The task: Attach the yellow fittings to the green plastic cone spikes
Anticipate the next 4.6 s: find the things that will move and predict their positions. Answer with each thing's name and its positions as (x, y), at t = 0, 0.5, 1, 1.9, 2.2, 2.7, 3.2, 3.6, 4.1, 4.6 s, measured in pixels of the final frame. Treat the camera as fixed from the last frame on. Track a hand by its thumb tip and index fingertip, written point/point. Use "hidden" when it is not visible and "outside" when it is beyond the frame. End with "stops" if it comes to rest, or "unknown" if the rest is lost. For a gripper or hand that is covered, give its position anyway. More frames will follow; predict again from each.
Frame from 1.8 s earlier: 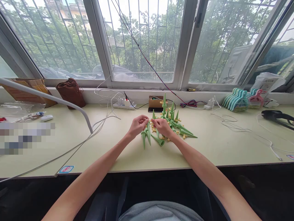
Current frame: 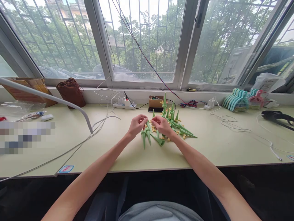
left hand: (150, 119)/(148, 120) (150, 120)/(148, 120) (151, 120)/(149, 120) (152, 125)/(151, 120) stops
right hand: (151, 121)/(152, 123) (152, 119)/(155, 126) (151, 121)/(153, 124) (150, 123)/(151, 124) (151, 123)/(153, 125) (151, 120)/(157, 128) (151, 121)/(154, 126) (151, 120)/(157, 127) (151, 122)/(154, 127) (152, 121)/(158, 128)

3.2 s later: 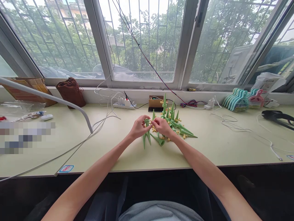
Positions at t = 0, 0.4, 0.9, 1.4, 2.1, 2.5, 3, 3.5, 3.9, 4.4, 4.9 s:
left hand: (152, 125)/(150, 121) (152, 125)/(151, 121) (152, 125)/(150, 121) (152, 126)/(151, 121) (153, 124)/(153, 119) (150, 124)/(154, 120) (153, 125)/(154, 122) (154, 127)/(155, 124) stops
right hand: (151, 121)/(154, 126) (151, 120)/(157, 127) (151, 122)/(154, 126) (152, 121)/(158, 127) (153, 119)/(158, 127) (154, 117)/(159, 126) stops

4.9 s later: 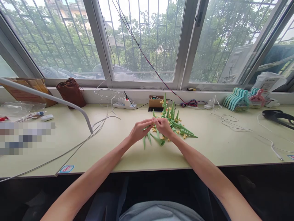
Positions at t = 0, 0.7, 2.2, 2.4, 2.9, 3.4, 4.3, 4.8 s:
green plastic cone spike: (147, 128) (147, 127) (147, 127) (148, 122) (143, 118) (147, 121) (150, 120) (150, 120)
small yellow fitting: hidden hidden hidden (151, 122) (145, 116) (148, 119) hidden hidden
left hand: (152, 126)/(157, 123) (152, 126)/(155, 126) (152, 126)/(154, 125) (152, 123)/(153, 121) (147, 118)/(146, 118) (149, 120)/(149, 121) (148, 121)/(147, 125) (152, 129)/(149, 131)
right hand: (153, 118)/(160, 125) (151, 120)/(158, 127) (151, 119)/(159, 127) (154, 116)/(160, 126) (152, 118)/(159, 126) (151, 120)/(159, 127) (152, 123)/(154, 127) (153, 130)/(151, 128)

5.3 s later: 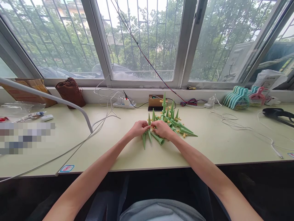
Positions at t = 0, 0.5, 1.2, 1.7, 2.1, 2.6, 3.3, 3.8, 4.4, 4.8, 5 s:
left hand: (151, 127)/(148, 129) (151, 126)/(146, 128) (150, 120)/(146, 125) stops
right hand: (155, 130)/(152, 129) (154, 129)/(151, 128) (154, 129)/(150, 128) (153, 131)/(150, 129) (153, 131)/(151, 129) (153, 129)/(151, 130) (151, 123)/(152, 126) stops

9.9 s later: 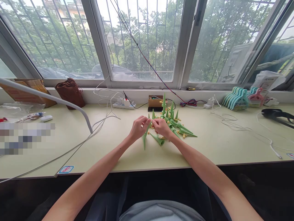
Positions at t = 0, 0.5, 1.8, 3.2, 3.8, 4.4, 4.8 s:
green plastic cone spike: (146, 132) (150, 130) (148, 125) (148, 125) (149, 122) (150, 122) (150, 124)
left hand: (150, 119)/(149, 125) (151, 120)/(149, 125) (153, 125)/(150, 126) (152, 123)/(148, 124) (153, 125)/(149, 125) (153, 125)/(150, 124) (151, 120)/(148, 121)

